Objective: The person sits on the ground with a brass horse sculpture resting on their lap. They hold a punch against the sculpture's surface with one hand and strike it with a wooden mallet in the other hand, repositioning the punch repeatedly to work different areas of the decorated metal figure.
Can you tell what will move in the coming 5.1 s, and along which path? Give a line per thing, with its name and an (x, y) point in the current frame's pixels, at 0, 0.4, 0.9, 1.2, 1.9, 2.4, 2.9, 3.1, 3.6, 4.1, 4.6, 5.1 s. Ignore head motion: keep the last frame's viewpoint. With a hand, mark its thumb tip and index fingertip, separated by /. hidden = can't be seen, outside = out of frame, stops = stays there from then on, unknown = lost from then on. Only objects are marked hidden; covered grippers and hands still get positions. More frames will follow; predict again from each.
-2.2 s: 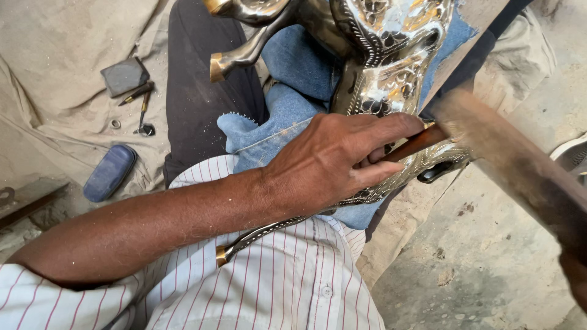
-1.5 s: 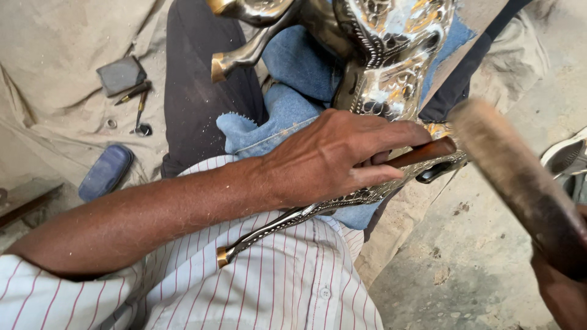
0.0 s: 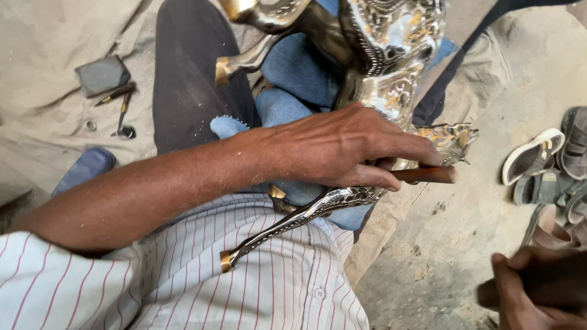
copper-brown metal punch: (422, 175) (421, 182) (412, 183) (364, 168) (376, 179) (379, 178) (382, 181) (383, 182) (380, 182) (378, 174) (379, 172) (383, 165)
wooden stick mallet: (550, 284) (535, 237) (502, 229) (501, 253) (477, 150) (514, 143) (518, 221) (494, 275) (465, 233) (440, 195) (485, 259) (500, 203)
left hand: (397, 199)/(445, 164) (395, 201)/(449, 172) (392, 208)/(435, 173) (358, 200)/(367, 153) (369, 204)/(382, 164) (370, 206)/(385, 162) (371, 208)/(394, 166) (369, 210)/(394, 166) (365, 209)/(394, 163) (364, 202)/(386, 156) (369, 200)/(391, 158) (370, 192)/(390, 149)
right hand: (498, 263)/(508, 275) (488, 268)/(510, 273) (455, 247)/(479, 237) (464, 250)/(479, 247) (484, 212)/(493, 215) (484, 215)/(491, 221) (483, 224)/(488, 228) (477, 227)/(482, 230) (465, 231)/(472, 231) (452, 225)/(461, 223) (465, 223)/(477, 220) (465, 224)/(478, 219)

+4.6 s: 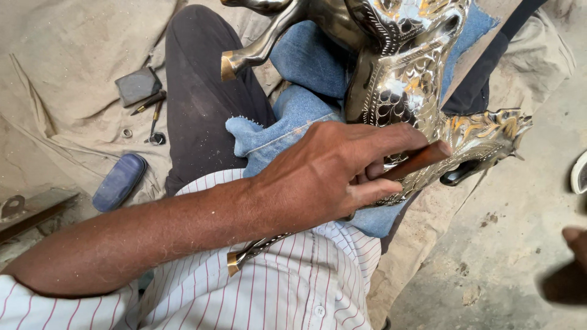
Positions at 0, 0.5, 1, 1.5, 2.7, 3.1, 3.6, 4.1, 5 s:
copper-brown metal punch: (414, 163) (419, 153) (426, 152) (409, 166) (408, 179) (407, 169) (228, 127) (516, 128) (488, 128)
wooden stick mallet: (566, 284) (585, 211) (550, 177) (574, 292) hidden (537, 202) (490, 308) (494, 223) (528, 232)
left hand: (401, 199)/(430, 143) (402, 189)/(428, 131) (409, 191)/(434, 132) (398, 203)/(421, 145) (390, 212)/(420, 152) (383, 205)/(414, 166) (240, 143)/(233, 110) (489, 163)/(541, 115) (460, 152)/(520, 106)
right hand: (533, 236)/(549, 232) (533, 237)/(551, 232) (542, 237)/(565, 229) (532, 241)/(558, 231) (526, 253)/(552, 231) (521, 269)/(550, 240) (409, 260)/(433, 266) (418, 233)/(438, 228) (509, 221)/(523, 217)

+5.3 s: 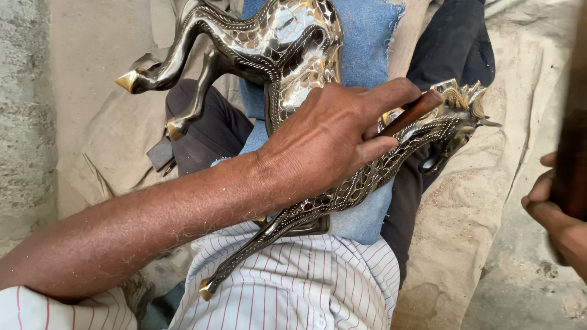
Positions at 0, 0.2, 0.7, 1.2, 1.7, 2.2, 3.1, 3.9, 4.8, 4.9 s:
copper-brown metal punch: (409, 116) (408, 119) (404, 126) (401, 132) (399, 141) (398, 151) (394, 155) (399, 161) (394, 133) (396, 136)
wooden stick mallet: (574, 138) (569, 122) (563, 184) (552, 188) (537, 174) (503, 183) (502, 196) (543, 226) (546, 177) (536, 178)
left hand: (397, 148)/(424, 92) (395, 151)/(422, 98) (391, 160)/(419, 110) (385, 158)/(410, 116) (379, 170)/(407, 123) (376, 178)/(413, 133) (376, 182)/(404, 141) (375, 183)/(421, 143) (385, 163)/(400, 119) (383, 162)/(398, 119)
right hand: (529, 207)/(532, 205) (529, 203)/(536, 197) (509, 209)/(513, 201) (486, 214)/(501, 190) (498, 235)/(514, 218) (488, 248)/(504, 228) (471, 249)/(493, 234) (476, 255)/(498, 245) (484, 196)/(502, 178) (476, 191)/(495, 167)

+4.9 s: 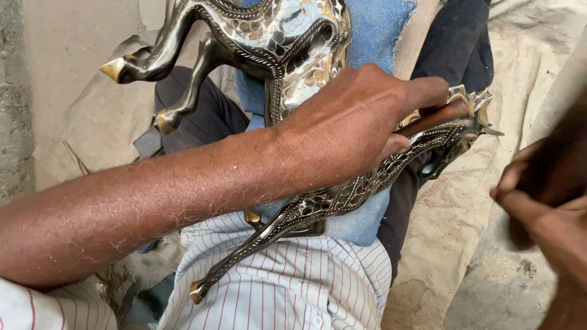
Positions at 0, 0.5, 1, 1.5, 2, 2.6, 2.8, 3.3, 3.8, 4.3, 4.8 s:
copper-brown metal punch: (431, 120) (432, 118) (429, 150) (408, 223) (404, 225) (405, 228) (403, 230) (402, 231) (407, 232) (409, 233) (411, 237)
wooden stick mallet: (558, 170) (570, 208) (547, 229) (499, 259) (475, 255) (527, 297) (529, 294) (529, 317) (526, 288) (472, 277) (485, 278)
left hand: (414, 148)/(436, 102) (407, 143)/(428, 108) (409, 183)/(455, 131) (409, 234)/(407, 213) (385, 240)/(399, 214) (381, 244)/(401, 216) (371, 246)/(397, 218) (365, 248)/(399, 219) (368, 247)/(412, 221) (371, 247)/(423, 224) (372, 250)/(426, 226)
right hand: (493, 181)/(515, 158) (517, 202)/(546, 178) (492, 226)/(526, 215) (417, 280)/(447, 268) (430, 288)/(447, 283) (441, 287)/(458, 288) (447, 291)/(459, 293) (437, 295)/(455, 297) (434, 302)/(450, 305) (434, 301)/(451, 303) (431, 306)/(453, 307)

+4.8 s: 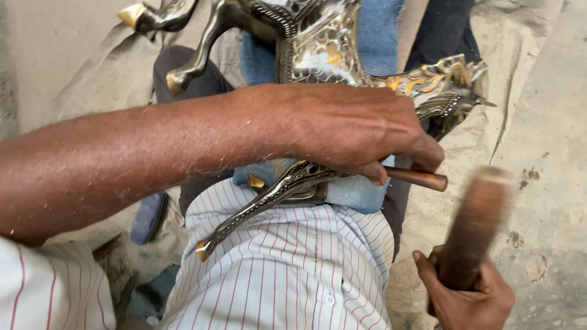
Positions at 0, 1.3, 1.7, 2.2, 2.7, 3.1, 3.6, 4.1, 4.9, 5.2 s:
copper-brown metal punch: (413, 177) (420, 151) (420, 149) (419, 153) (421, 156) (424, 158) (423, 163) (421, 165) (423, 167) (444, 141)
wooden stick mallet: (472, 234) (526, 201) (529, 213) (482, 197) (505, 206) (512, 226) (478, 226) (473, 228) (527, 254) (530, 274)
left hand: (378, 193)/(425, 166) (411, 168)/(409, 141) (399, 170)/(414, 137) (388, 173)/(417, 139) (385, 172)/(415, 143) (384, 176)/(417, 146) (385, 180)/(422, 154) (386, 180)/(425, 158) (386, 179)/(428, 162) (412, 166)/(449, 132)
right hand: (425, 263)/(445, 262) (459, 227)/(482, 217) (457, 230)/(473, 218) (451, 233)/(464, 228) (451, 235)/(468, 234) (444, 241)/(458, 240) (439, 249)/(452, 247) (437, 251)/(450, 251) (430, 252)/(445, 253) (438, 245)/(463, 245)

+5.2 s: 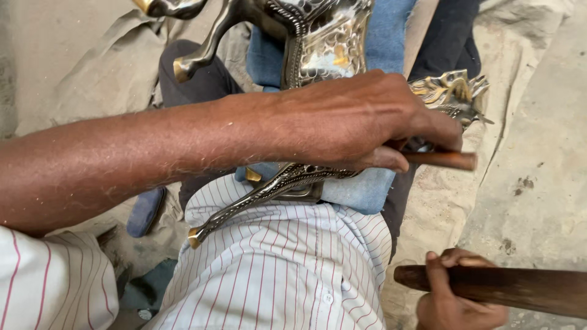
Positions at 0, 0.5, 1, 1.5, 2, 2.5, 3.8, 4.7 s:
copper-brown metal punch: (436, 159) (416, 152) (414, 151) (414, 158) (413, 164) (408, 170) (399, 182) (394, 184)
wooden stick mallet: (509, 287) (503, 192) (509, 190) (506, 240) (506, 243) (463, 228) (469, 254) (475, 269)
left hand: (404, 180)/(440, 151) (414, 158)/(411, 140) (396, 168)/(418, 142) (388, 176)/(411, 148) (381, 179)/(403, 151) (376, 184)/(399, 164) (367, 188)/(398, 181) (364, 188)/(393, 182)
right hand: (425, 254)/(448, 256) (462, 224)/(477, 221) (453, 226)/(466, 218) (435, 228)/(451, 224) (423, 235)/(440, 232) (413, 244)/(427, 241) (401, 249)/(418, 248) (402, 250)/(419, 252)

